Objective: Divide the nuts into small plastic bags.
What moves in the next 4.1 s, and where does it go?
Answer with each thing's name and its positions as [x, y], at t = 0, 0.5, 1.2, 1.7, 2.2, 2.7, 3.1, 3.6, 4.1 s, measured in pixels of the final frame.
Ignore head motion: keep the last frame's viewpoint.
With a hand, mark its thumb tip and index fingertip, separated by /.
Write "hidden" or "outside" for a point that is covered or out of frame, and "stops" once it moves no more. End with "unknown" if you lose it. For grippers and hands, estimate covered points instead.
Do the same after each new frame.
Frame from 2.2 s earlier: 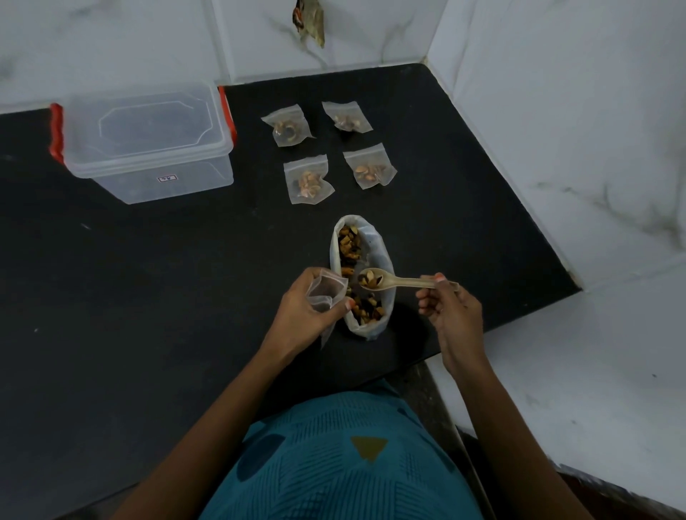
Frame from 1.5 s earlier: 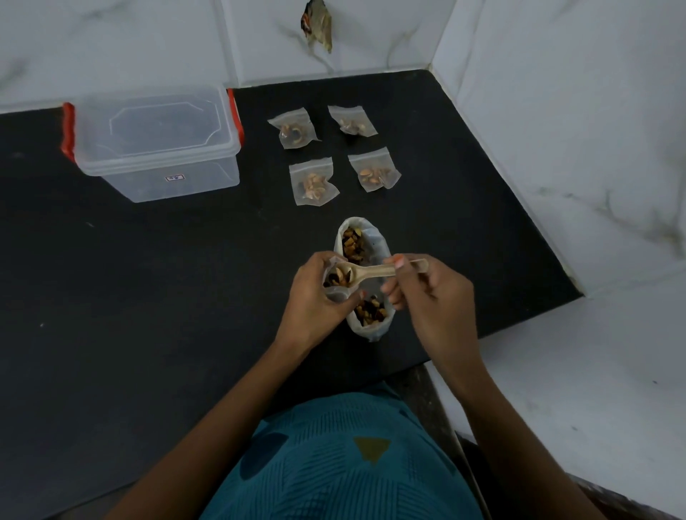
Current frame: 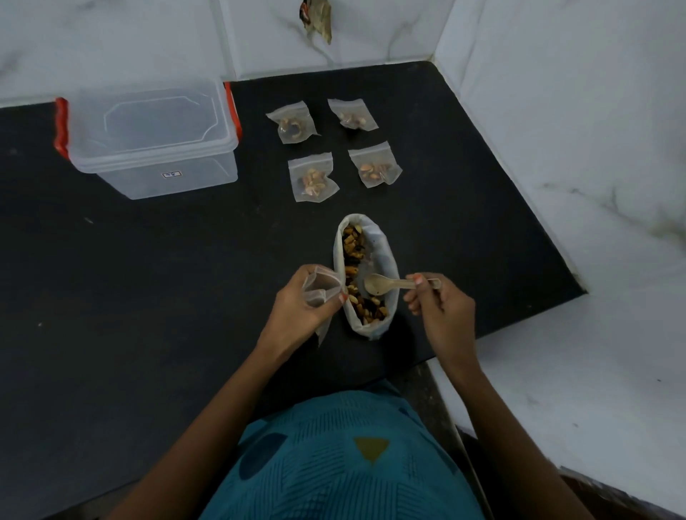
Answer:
wooden spoon: [402, 284] [390, 290] [391, 289] [403, 283] [400, 267] [366, 283] [375, 278] [417, 256] [398, 294]
small zip bag of nuts: [323, 298] [328, 301] [329, 300] [323, 294] [337, 281] [343, 281] [339, 275] [331, 272] [330, 276]
left hand: [344, 292]/[337, 275] [347, 296]/[343, 283] [349, 296]/[347, 282] [347, 297]/[337, 274] [361, 289]/[344, 254] [373, 288]/[353, 256] [373, 282]/[348, 247] [355, 279]/[338, 245] [357, 286]/[339, 249]
right hand: [419, 279]/[406, 279] [412, 282]/[397, 291] [415, 283]/[398, 291] [437, 281]/[420, 279] [437, 259]/[416, 260] [380, 286]/[368, 270] [394, 297]/[384, 276] [454, 261]/[436, 252] [409, 302]/[407, 291]

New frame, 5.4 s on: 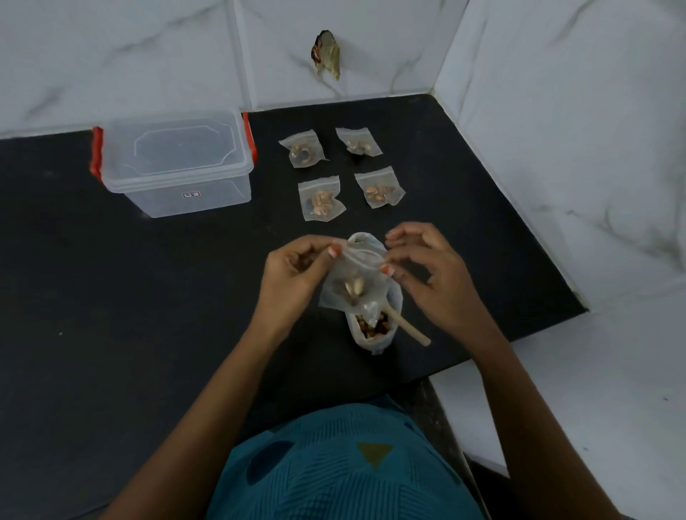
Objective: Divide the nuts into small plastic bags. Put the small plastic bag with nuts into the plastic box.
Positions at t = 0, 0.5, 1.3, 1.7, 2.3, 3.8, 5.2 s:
small zip bag of nuts: [355, 283] [370, 275] [370, 277] [362, 273] [372, 278] [368, 270] [412, 145]
left hand: [335, 250]/[348, 241] [339, 242]/[353, 234] [363, 257]/[364, 236] [363, 243]/[363, 243] [362, 253]/[364, 245] [367, 238]/[358, 236] [397, 139]/[397, 132]
right hand: [382, 266]/[375, 257] [385, 252]/[389, 227] [390, 246]/[389, 235] [384, 252]/[380, 236] [386, 252]/[379, 245] [396, 247]/[386, 235] [429, 130]/[428, 124]

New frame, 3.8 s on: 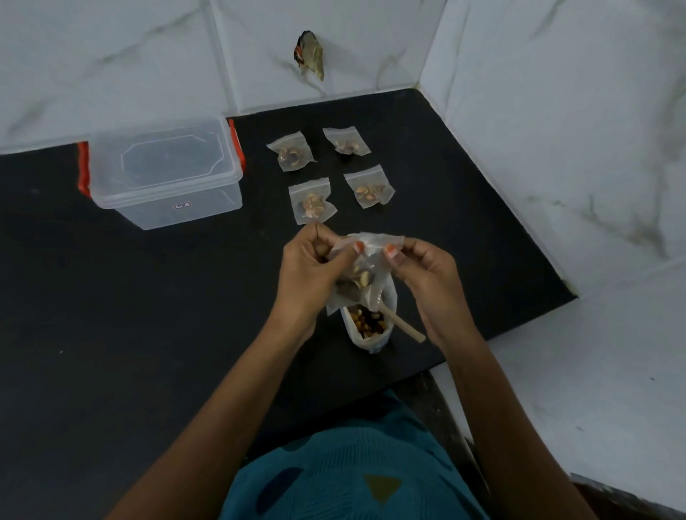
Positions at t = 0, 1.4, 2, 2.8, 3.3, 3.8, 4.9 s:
small zip bag of nuts: [361, 274] [400, 142] [402, 133] [396, 138] stops
clear plastic box with red latches: [171, 187] [171, 187] [171, 187] [171, 187] [184, 185] [181, 189] [198, 332]
clear plastic lid: [164, 159] [164, 159] [164, 159] [164, 159] [168, 158] [164, 162] [186, 329]
left hand: [358, 244]/[349, 243] [384, 136]/[384, 129] [386, 133]/[383, 122] [209, 161]/[180, 133] [115, 166]/[79, 141] [106, 175]/[72, 146] [119, 366]/[76, 322]
right hand: [387, 250]/[376, 239] [416, 126]/[414, 120] [423, 126]/[421, 117] [258, 178]/[264, 135] [209, 151]/[229, 120] [209, 152]/[230, 122] [244, 317]/[263, 272]

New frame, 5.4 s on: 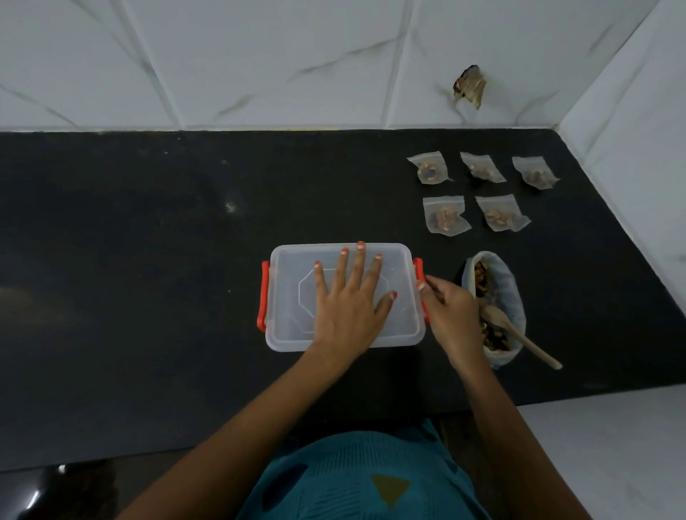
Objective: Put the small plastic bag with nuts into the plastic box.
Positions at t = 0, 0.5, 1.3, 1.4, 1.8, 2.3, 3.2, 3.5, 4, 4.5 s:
clear plastic lid: [344, 296] [343, 296] [346, 294] [346, 294] [346, 294] [347, 296] [343, 295] [344, 294] [340, 210] [329, 204]
left hand: [392, 289]/[377, 243] [391, 290]/[377, 245] [267, 276]/[267, 267] [264, 278]/[270, 276] [268, 287]/[274, 276] [243, 245]/[299, 256] [282, 282]/[265, 258] [281, 288]/[270, 263] [277, 199]/[271, 186] [281, 197]/[277, 196]
right hand: [421, 279]/[411, 277] [434, 290]/[421, 286] [282, 289]/[294, 243] [283, 289]/[294, 243] [286, 285]/[293, 247] [295, 241]/[291, 238] [391, 262]/[391, 240] [414, 284]/[420, 266] [406, 202]/[412, 191] [377, 197]/[381, 194]

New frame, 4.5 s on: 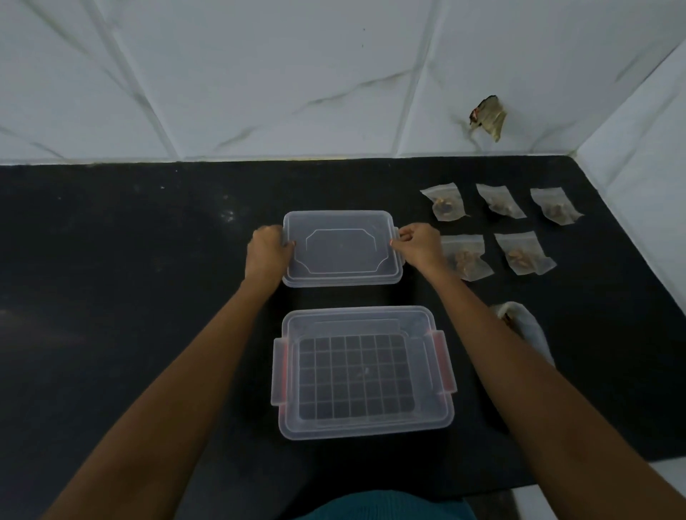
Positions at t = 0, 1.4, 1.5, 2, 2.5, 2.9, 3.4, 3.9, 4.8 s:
small zip bag of nuts: [465, 257] [469, 257] [468, 256] [475, 254] [450, 281] [354, 336] [335, 372] stops
small zip bag of nuts: [524, 254] [524, 254] [522, 253] [530, 251] [510, 278] [427, 333] [387, 362] [376, 369] [376, 371]
left hand: [290, 242]/[285, 240] [466, 249]/[432, 242] [469, 253]/[430, 240] [479, 254]/[453, 244] [457, 278]/[429, 261] [360, 333]/[337, 310] [336, 358]/[322, 318] [329, 371]/[316, 346] [345, 387]/[341, 343]
right hand: [393, 240]/[396, 236] [531, 245]/[541, 243] [525, 247]/[537, 245] [522, 251]/[530, 245] [507, 286]/[503, 271] [419, 345]/[423, 325] [382, 366]/[403, 334] [390, 352]/[396, 348] [373, 374]/[370, 345]

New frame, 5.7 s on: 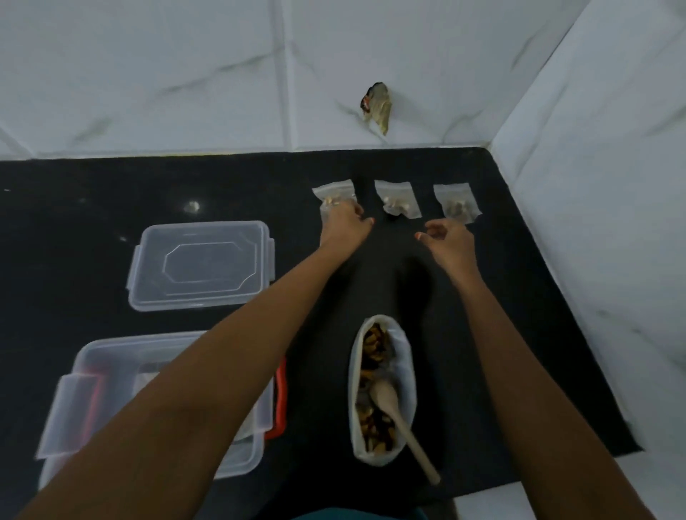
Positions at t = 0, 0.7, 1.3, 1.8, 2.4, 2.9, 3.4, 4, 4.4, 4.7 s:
small zip bag of nuts: [458, 203] [455, 201] [425, 226] [281, 339] [198, 386] [214, 389] [220, 397] [226, 397] stops
small zip bag of nuts: [398, 199] [401, 200] [369, 225] [224, 345] [152, 392] [179, 391] [169, 403] [163, 412] stops
left hand: [371, 219]/[361, 213] [407, 203]/[377, 187] [378, 234]/[364, 217] [221, 367]/[223, 334] [144, 393]/[120, 344] [164, 392]/[161, 366] [147, 399]/[145, 383] [217, 346]/[235, 321] [219, 334]/[236, 318] [219, 333]/[237, 320]
right hand: [416, 232]/[424, 223] [452, 203]/[460, 202] [422, 231]/[427, 220] [272, 357]/[288, 326] [196, 390]/[206, 361] [211, 389]/[226, 365] [221, 397]/[229, 389] [305, 261]/[311, 254] [335, 197]/[350, 202] [324, 199]/[334, 203]

